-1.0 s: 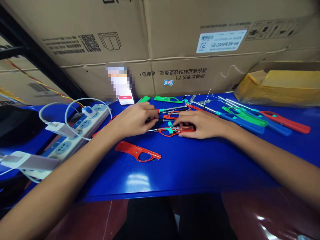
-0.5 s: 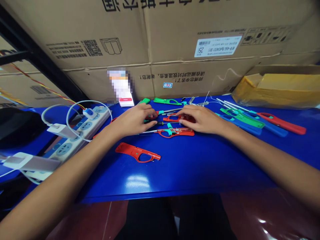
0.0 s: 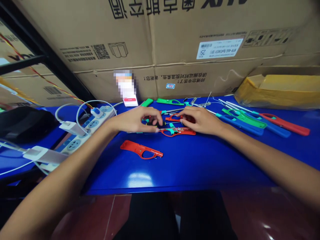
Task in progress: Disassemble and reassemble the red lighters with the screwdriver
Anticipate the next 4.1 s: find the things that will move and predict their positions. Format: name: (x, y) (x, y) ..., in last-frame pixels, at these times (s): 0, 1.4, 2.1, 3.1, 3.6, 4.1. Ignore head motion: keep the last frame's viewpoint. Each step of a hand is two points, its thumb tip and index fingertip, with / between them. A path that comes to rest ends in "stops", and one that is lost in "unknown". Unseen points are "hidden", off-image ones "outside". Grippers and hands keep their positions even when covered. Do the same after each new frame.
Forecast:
red lighter casing half: (141, 150) (178, 120) (176, 128) stops
left hand: (159, 132)/(161, 128) (164, 124)/(166, 115) (163, 131)/(166, 129) (163, 132)/(165, 131) (161, 131)/(165, 132) (171, 137)/(171, 130)
right hand: (182, 120)/(177, 119) (182, 127)/(176, 121) (180, 132)/(178, 127) (180, 135)/(180, 129) (180, 135)/(181, 130) (180, 134)/(178, 129)

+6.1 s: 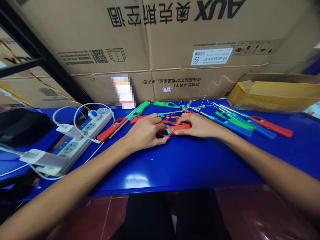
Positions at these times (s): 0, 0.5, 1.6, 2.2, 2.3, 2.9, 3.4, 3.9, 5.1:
red lighter with metal nozzle: (174, 130) (173, 129) (170, 123) (172, 124) (172, 124) (173, 120) (173, 121) (172, 123) (171, 128)
red lighter casing half: (174, 129) (174, 128) (171, 122) (172, 123) (172, 123) (173, 119) (173, 119) (173, 122) (172, 127)
left hand: (169, 137)/(165, 133) (170, 135)/(165, 130) (165, 128)/(161, 126) (165, 127)/(160, 128) (165, 127)/(160, 128) (161, 124)/(159, 123) (159, 123)/(159, 124) (167, 128)/(164, 127) (169, 134)/(166, 125)
right hand: (175, 134)/(177, 131) (172, 128)/(178, 133) (174, 126)/(176, 123) (175, 126)/(178, 125) (175, 126)/(178, 126) (178, 121)/(182, 121) (180, 120)/(181, 121) (175, 125)/(177, 125) (173, 125)/(179, 130)

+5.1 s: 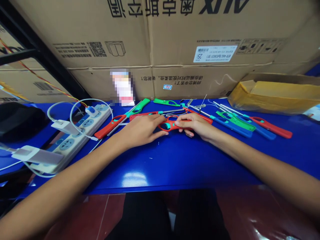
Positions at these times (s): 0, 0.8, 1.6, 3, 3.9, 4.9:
left hand: (168, 133)/(165, 123) (164, 127)/(168, 118) (170, 132)/(167, 130) (166, 132)/(167, 124) (168, 135)/(169, 125) (165, 130)/(169, 132)
right hand: (173, 123)/(179, 129) (174, 120)/(181, 128) (167, 128)/(172, 132) (174, 128)/(178, 125) (172, 119)/(174, 131) (168, 141)/(165, 134)

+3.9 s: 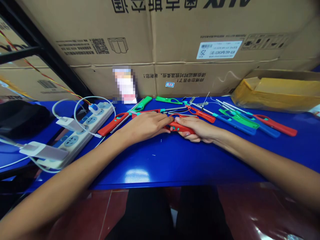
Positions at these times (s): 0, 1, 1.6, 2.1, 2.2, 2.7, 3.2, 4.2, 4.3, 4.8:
red lighter with metal nozzle: (177, 128) (176, 129) (179, 123) (179, 122) (178, 122) (177, 122) (177, 119) (176, 117) (176, 117) (188, 105)
red lighter casing half: (178, 127) (176, 129) (179, 122) (179, 121) (179, 121) (177, 122) (177, 119) (176, 117) (176, 117) (188, 104)
left hand: (171, 132)/(172, 122) (168, 127)/(172, 129) (169, 122)/(170, 120) (169, 121)/(174, 117) (169, 121)/(174, 117) (169, 123)/(172, 120) (168, 122)/(171, 116) (165, 119)/(162, 120) (165, 120)/(163, 118) (168, 120)/(171, 117)
right hand: (175, 117)/(176, 128) (170, 138)/(168, 131) (173, 128)/(173, 124) (176, 127)/(172, 121) (176, 129)/(171, 121) (178, 127)/(175, 123) (179, 124)/(172, 119) (182, 121)/(176, 116) (183, 120)/(177, 116) (191, 109)/(188, 108)

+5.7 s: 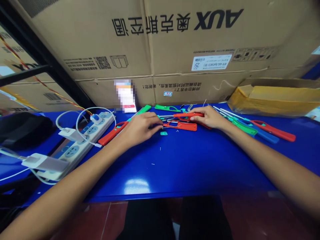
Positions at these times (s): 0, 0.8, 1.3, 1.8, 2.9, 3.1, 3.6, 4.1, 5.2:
red lighter with metal nozzle: (186, 116) (178, 124) (179, 125) (179, 126) (179, 128) (179, 124) (176, 125) (174, 129) (174, 120)
red lighter casing half: (186, 115) (178, 122) (180, 124) (180, 125) (179, 127) (179, 123) (176, 124) (174, 128) (174, 120)
small teal nozzle collar: (163, 130) (162, 123) (163, 124) (163, 124) (164, 129) (164, 126) hidden hidden hidden
left hand: (163, 128)/(164, 127) (164, 126)/(165, 121) (163, 126)/(166, 123) (162, 124)/(166, 123) (158, 128)/(161, 133) (162, 127)/(165, 127) (167, 129)/(167, 124) (167, 130)/(169, 126) (160, 123)/(161, 119)
right hand: (189, 119)/(186, 119) (181, 125)/(179, 128) (180, 127)/(182, 133) (178, 128)/(180, 133) (180, 130)/(176, 131) (183, 126)/(177, 124) (180, 128)/(173, 123) (175, 130)/(169, 127) (181, 122)/(175, 119)

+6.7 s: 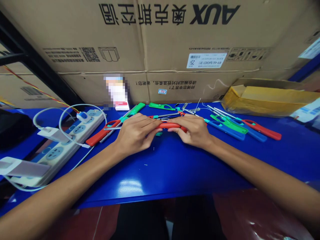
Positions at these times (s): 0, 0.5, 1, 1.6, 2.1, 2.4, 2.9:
red lighter with metal nozzle: (170, 126) (166, 121) (172, 128) (172, 124) (171, 121) (169, 123) (170, 119)
red lighter casing half: (170, 125) (166, 120) (172, 127) (172, 123) (171, 120) (169, 122) (170, 118)
left hand: (161, 130)/(164, 124) (158, 123)/(158, 121) (161, 127)/(166, 121) (156, 124)/(167, 113) (157, 135)/(168, 131) (156, 135)/(164, 136) (155, 129)/(160, 129)
right hand: (170, 129)/(167, 123) (178, 120)/(170, 119) (180, 133)/(162, 129) (172, 132)/(162, 123) (173, 131)/(166, 119) (172, 133)/(170, 122) (173, 126)/(170, 120)

